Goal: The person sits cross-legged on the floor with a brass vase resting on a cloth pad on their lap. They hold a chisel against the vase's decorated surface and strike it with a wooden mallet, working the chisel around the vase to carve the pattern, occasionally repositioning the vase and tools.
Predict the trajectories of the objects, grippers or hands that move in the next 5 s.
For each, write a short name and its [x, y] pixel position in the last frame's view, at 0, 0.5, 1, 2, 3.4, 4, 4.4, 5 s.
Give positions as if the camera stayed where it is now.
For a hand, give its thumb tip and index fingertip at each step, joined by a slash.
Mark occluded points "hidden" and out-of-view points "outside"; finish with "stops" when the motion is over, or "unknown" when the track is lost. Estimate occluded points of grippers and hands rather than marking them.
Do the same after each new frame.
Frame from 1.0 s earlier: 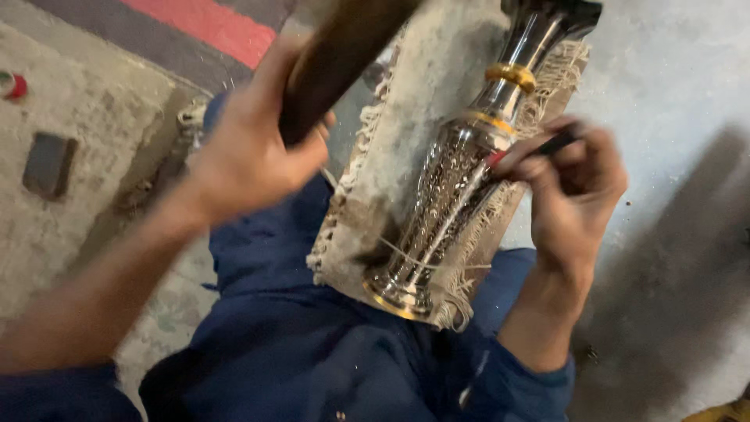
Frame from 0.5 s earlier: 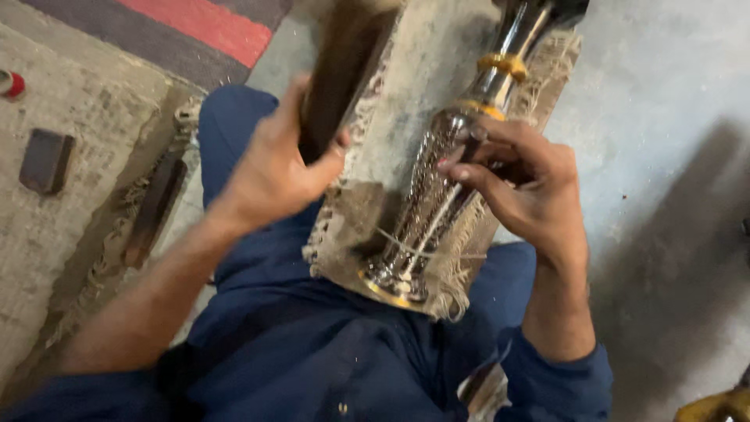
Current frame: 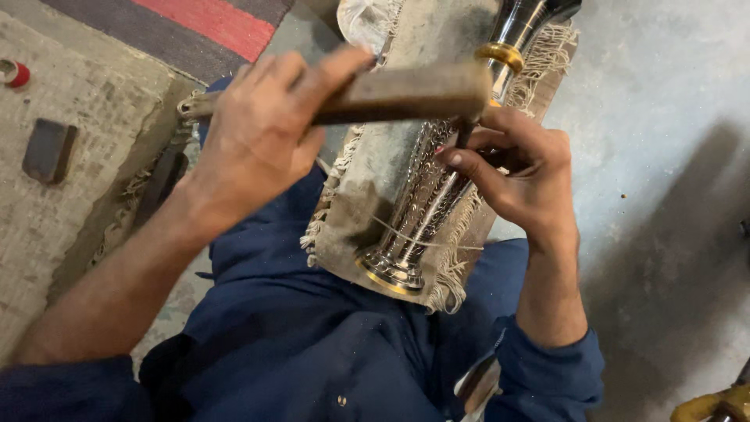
flat wooden mallet: [346, 98] [346, 79] [347, 84] [341, 86] [305, 102] [306, 160] stops
metal chisel with red tape: [461, 138] [460, 138] [463, 139] [467, 137] [578, 155] [550, 213] [468, 315] [526, 277]
left hand: [325, 122]/[348, 48] [304, 105]/[355, 41] [311, 99]/[355, 36] [303, 90]/[368, 39] [295, 144]/[303, 87] [345, 361]/[390, 339] outside [392, 317]/[407, 320]
right hand: [453, 156]/[463, 115] [453, 156]/[464, 116] [457, 158]/[464, 121] [460, 158]/[465, 124] [568, 140]/[576, 128] [542, 190]/[525, 213] [458, 300]/[463, 302] [529, 274]/[540, 261]

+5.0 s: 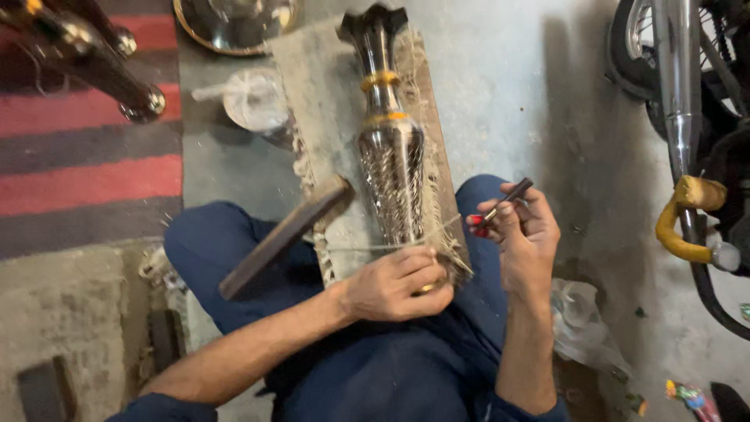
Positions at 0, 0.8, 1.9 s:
flat wooden mallet: [286, 236] [285, 229] [311, 108]
metal chisel with red tape: [502, 205] [414, 167] [417, 160]
left hand: [437, 297]/[448, 291] [290, 250]/[285, 221] [266, 146]/[291, 75]
right hand: [502, 202]/[503, 188] [408, 175]/[419, 142] [407, 166]/[424, 149]

